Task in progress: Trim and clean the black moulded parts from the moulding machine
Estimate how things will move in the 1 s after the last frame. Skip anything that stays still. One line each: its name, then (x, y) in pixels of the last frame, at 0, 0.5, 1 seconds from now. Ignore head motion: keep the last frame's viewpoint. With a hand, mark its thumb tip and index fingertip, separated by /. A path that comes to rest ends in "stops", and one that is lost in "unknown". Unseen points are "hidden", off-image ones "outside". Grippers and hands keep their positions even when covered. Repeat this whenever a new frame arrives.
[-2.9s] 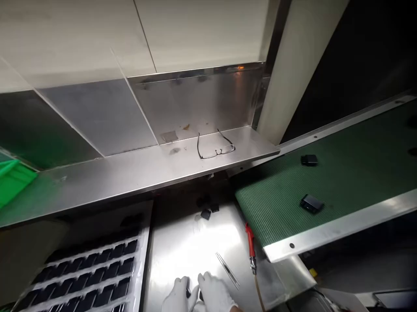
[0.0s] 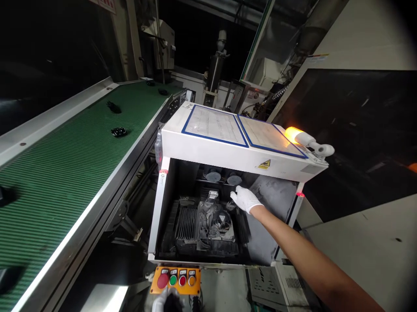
right hand: (230, 193)/(235, 193) (256, 215)/(253, 207) (258, 245)/(253, 240)

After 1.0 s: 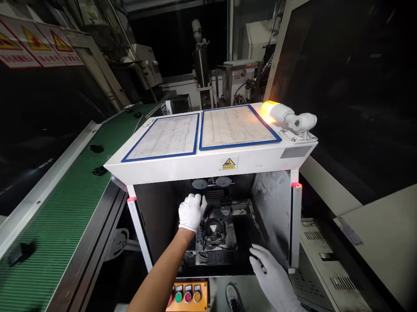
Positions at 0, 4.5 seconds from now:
right hand: (252, 258)/(249, 251) outside

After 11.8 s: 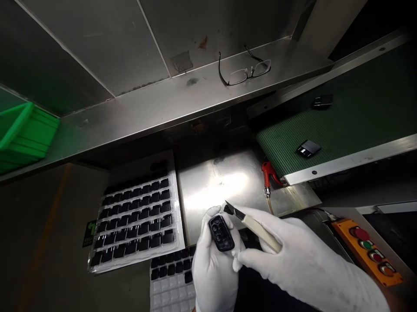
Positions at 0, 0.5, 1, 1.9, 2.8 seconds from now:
cream-handled trimming knife: (253, 225) (248, 238) (264, 221) (251, 223) (244, 193)
black moulded part: hidden (234, 245) (244, 228) (230, 241) (218, 240)
right hand: (242, 250)/(230, 231) (240, 253)/(218, 224) (249, 245)/(248, 234) (236, 235)/(253, 253) (244, 196)/(244, 192)

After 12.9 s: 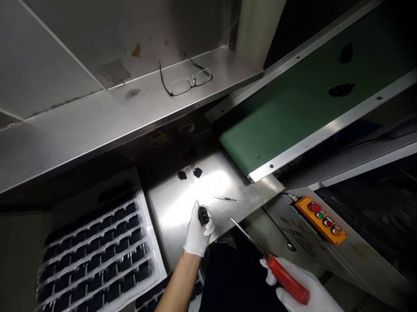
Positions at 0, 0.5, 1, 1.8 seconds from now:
red air blow gun: hidden hidden (278, 281) (217, 162)
black moulded part: (203, 215) (183, 247) (172, 267) (168, 252)
left hand: (196, 201)/(207, 211) (174, 224)/(193, 238) (156, 241)/(186, 248) (151, 234)/(174, 233)

